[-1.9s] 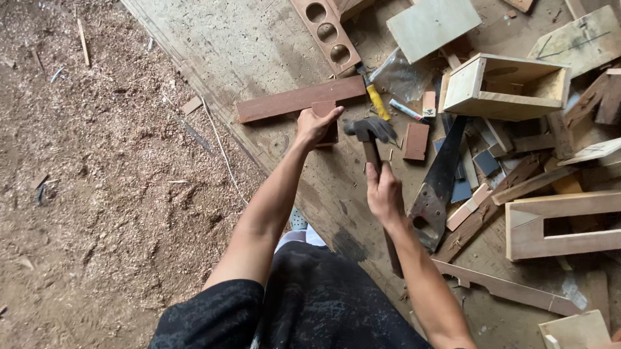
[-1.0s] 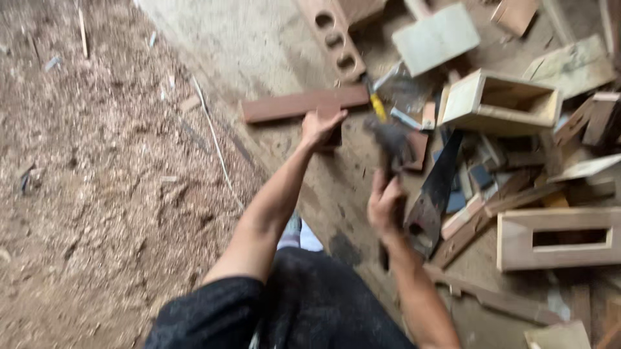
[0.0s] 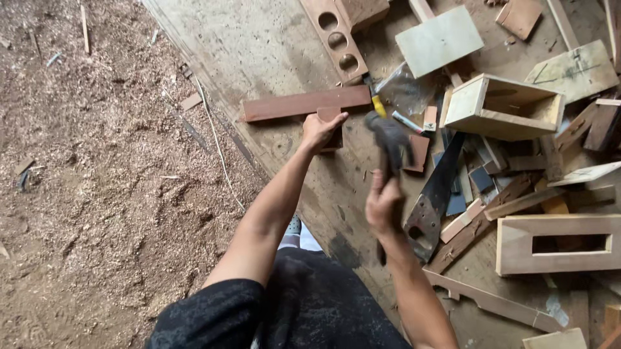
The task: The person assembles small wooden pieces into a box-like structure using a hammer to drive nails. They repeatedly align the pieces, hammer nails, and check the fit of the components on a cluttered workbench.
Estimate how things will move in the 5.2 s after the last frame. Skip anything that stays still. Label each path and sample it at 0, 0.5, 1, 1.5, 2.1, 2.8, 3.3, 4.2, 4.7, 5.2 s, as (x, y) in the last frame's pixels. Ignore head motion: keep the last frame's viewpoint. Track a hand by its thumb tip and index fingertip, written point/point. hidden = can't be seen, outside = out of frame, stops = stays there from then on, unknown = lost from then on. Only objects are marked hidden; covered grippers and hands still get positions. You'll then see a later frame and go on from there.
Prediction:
claw hammer with wooden handle: (389, 167) (388, 171) (382, 180) (388, 175) (385, 171) (367, 189) (385, 215) (372, 229) stops
L-shaped reddish wooden assembly: (330, 128) (330, 131) (329, 134) (331, 133) (332, 138) (334, 139) (339, 149) (353, 198) (337, 178) (324, 168)
left hand: (345, 115)/(335, 116) (343, 118)/(335, 128) (339, 114)/(334, 117) (338, 117)/(333, 122) (331, 120)/(328, 121) (335, 122)/(329, 125) (318, 120)/(328, 128) (343, 212)/(342, 172) (317, 184)/(317, 177) (303, 179)/(307, 148)
right hand: (377, 175)/(376, 189) (378, 179)/(378, 179) (374, 184)/(376, 187) (373, 184)/(380, 181) (382, 170)/(386, 177) (364, 180)/(365, 188) (384, 198)/(379, 210) (345, 223)/(360, 194) (348, 187)/(349, 184) (328, 186)/(341, 183)

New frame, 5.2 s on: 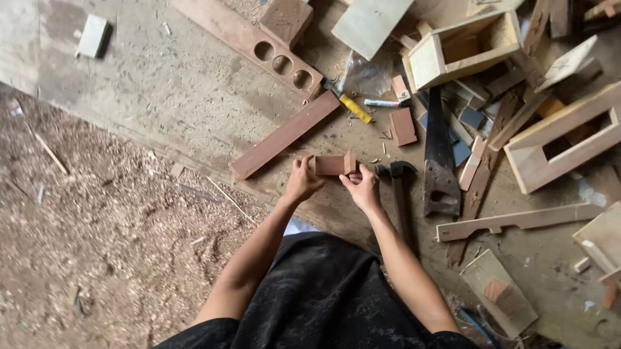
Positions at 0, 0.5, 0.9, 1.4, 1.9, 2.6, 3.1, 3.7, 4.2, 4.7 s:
L-shaped reddish wooden assembly: (333, 165) (324, 165) (336, 158) (329, 168) (324, 173) (323, 186) (320, 188) (315, 190) (311, 190) (317, 186)
small reddish rectangular wood piece: (403, 127) (403, 127) (406, 125) (360, 159) (350, 159) (349, 159) (343, 161) (341, 167) (341, 167) (333, 173)
left hand: (320, 183)/(309, 156) (321, 181)/(305, 163) (331, 173)/(322, 152) (330, 181)/(324, 157) (329, 181)/(317, 157) (322, 158)/(323, 172) (324, 163)/(323, 158) (322, 164)/(322, 158) (317, 164)/(323, 160) (322, 163)/(316, 165)
right hand: (343, 178)/(354, 169) (377, 147)/(381, 143) (394, 136)/(407, 123) (364, 173)/(362, 148) (350, 175)/(351, 150) (352, 166)/(345, 155) (351, 169)/(343, 160) (352, 175)/(344, 167) (350, 177)/(343, 170) (344, 173)/(343, 166)

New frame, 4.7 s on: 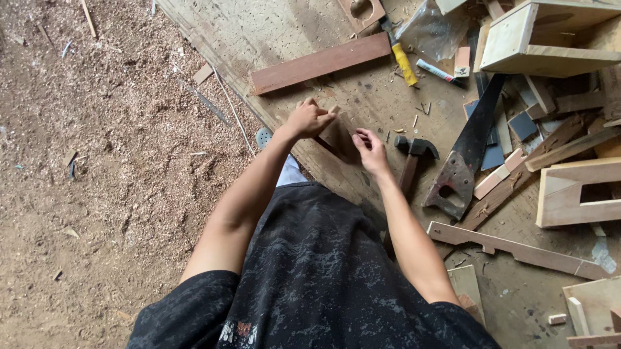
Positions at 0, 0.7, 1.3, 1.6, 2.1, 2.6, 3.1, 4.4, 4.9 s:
claw hammer with wooden handle: (407, 180) (407, 180) (407, 180) (407, 180) (407, 180) (400, 172) (390, 143) (386, 136) (396, 143)
L-shaped reddish wooden assembly: (322, 140) (324, 142) (330, 137) (332, 129) (322, 114) (332, 102) (342, 100) (336, 94) (345, 86)
left hand: (336, 118)/(330, 117) (328, 104)/(322, 102) (328, 93)/(325, 103) (323, 83)/(328, 89) (309, 119)/(311, 96) (321, 102)/(306, 79) (331, 92)/(330, 86) (313, 87)/(310, 82) (316, 87)/(321, 74)
right hand: (354, 138)/(357, 130) (347, 151)/(341, 141) (355, 147)/(350, 136) (342, 144)/(357, 125) (392, 165)/(423, 151) (390, 161)/(400, 154) (381, 137)/(387, 146) (382, 126)/(380, 142) (388, 122)/(403, 116)

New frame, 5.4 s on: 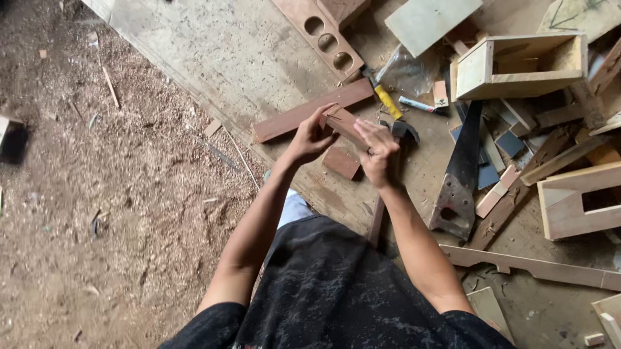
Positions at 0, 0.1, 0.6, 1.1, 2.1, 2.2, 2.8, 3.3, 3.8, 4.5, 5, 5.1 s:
claw hammer with wooden handle: (388, 167) (388, 167) (388, 167) (388, 167) (388, 167) (388, 167) (382, 157) (373, 150) (376, 142) (365, 155) (358, 165) (359, 165)
L-shaped reddish wooden assembly: (343, 126) (344, 126) (346, 128) (345, 132) (330, 136) (332, 133) (329, 130) (335, 135) (334, 134) (333, 138) (327, 140) (328, 141)
left hand: (336, 134)/(336, 105) (329, 134)/(337, 103) (339, 136)/(345, 106) (330, 143)/(329, 126) (314, 131)/(310, 130) (314, 131)/(311, 127) (313, 120)/(318, 121) (322, 120)/(322, 135) (320, 122)/(318, 137) (320, 125)/(316, 140) (316, 127)/(311, 141) (317, 127)/(310, 141)
right hand: (359, 136)/(356, 121) (349, 141)/(356, 125) (352, 136)/(355, 127) (377, 117)/(373, 113) (377, 171)/(403, 156) (379, 172)/(403, 159) (375, 159)/(378, 158) (370, 156)/(376, 158) (372, 151)/(377, 158) (362, 157)/(368, 160) (355, 169)/(365, 157) (355, 168)/(365, 157)

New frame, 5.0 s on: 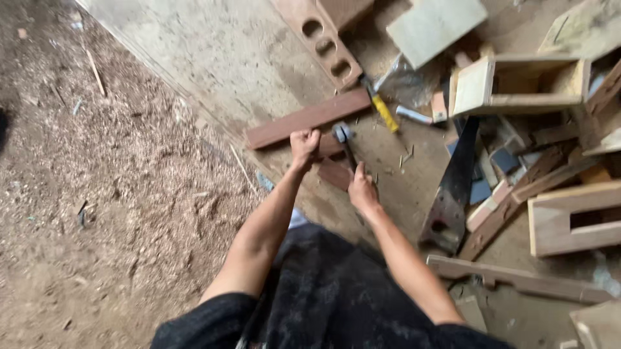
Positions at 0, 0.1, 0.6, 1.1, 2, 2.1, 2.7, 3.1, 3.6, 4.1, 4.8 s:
claw hammer with wooden handle: (357, 173) (358, 173) (362, 162) (359, 163) (360, 164) (360, 164) (366, 161) (361, 167) (396, 179) stops
L-shaped reddish wooden assembly: (327, 145) (328, 147) (330, 145) (330, 145) (330, 146) (330, 146) (329, 148) (329, 147) (337, 148) (368, 144) (367, 139)
left hand: (316, 132)/(311, 146) (317, 133)/(309, 146) (315, 131)/(310, 146) (317, 133)/(312, 147) (315, 134)/(311, 148) (316, 133)/(312, 148) (316, 133)/(313, 147) (316, 136)/(313, 149) (309, 127)/(307, 142) (342, 157)/(346, 120) (345, 160)/(349, 121)
right hand: (354, 175)/(363, 164) (353, 174)/(363, 163) (356, 166)/(364, 172) (355, 167)/(362, 169) (356, 170)/(363, 173) (355, 172)/(360, 175) (359, 166)/(368, 167) (356, 172)/(367, 170) (387, 177)/(390, 188) (377, 166)/(379, 145) (385, 151)/(403, 136)

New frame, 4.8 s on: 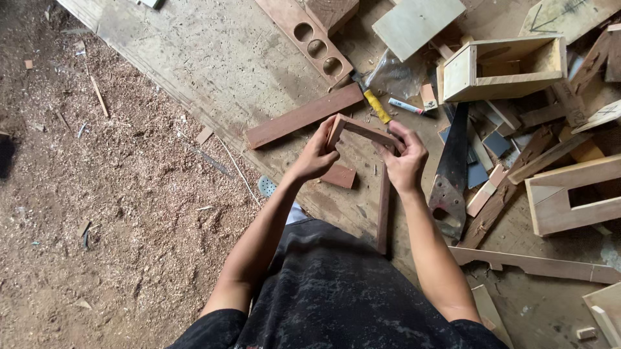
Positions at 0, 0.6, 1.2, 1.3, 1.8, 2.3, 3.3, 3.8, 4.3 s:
L-shaped reddish wooden assembly: (355, 130) (337, 127) (337, 131) (336, 133) (313, 151) (308, 151) (326, 155) (333, 142) (317, 130)
small reddish rectangular wood piece: (338, 175) (338, 175) (338, 175) (338, 175) (343, 174) (351, 159) (359, 151) (356, 138) (346, 143)
left hand: (336, 152)/(337, 114) (321, 146)/(326, 121) (326, 166)/(318, 118) (326, 178)/(320, 122) (307, 142)/(305, 120) (313, 151)/(307, 128) (325, 141)/(322, 143) (329, 140)/(323, 130) (315, 137)/(317, 117)
right hand: (373, 140)/(389, 124) (361, 140)/(381, 113) (362, 138)/(363, 130) (361, 144)/(360, 132) (340, 172)/(346, 153) (351, 176)/(360, 153) (367, 146)/(363, 144) (363, 144)/(361, 144) (339, 163)/(349, 138)

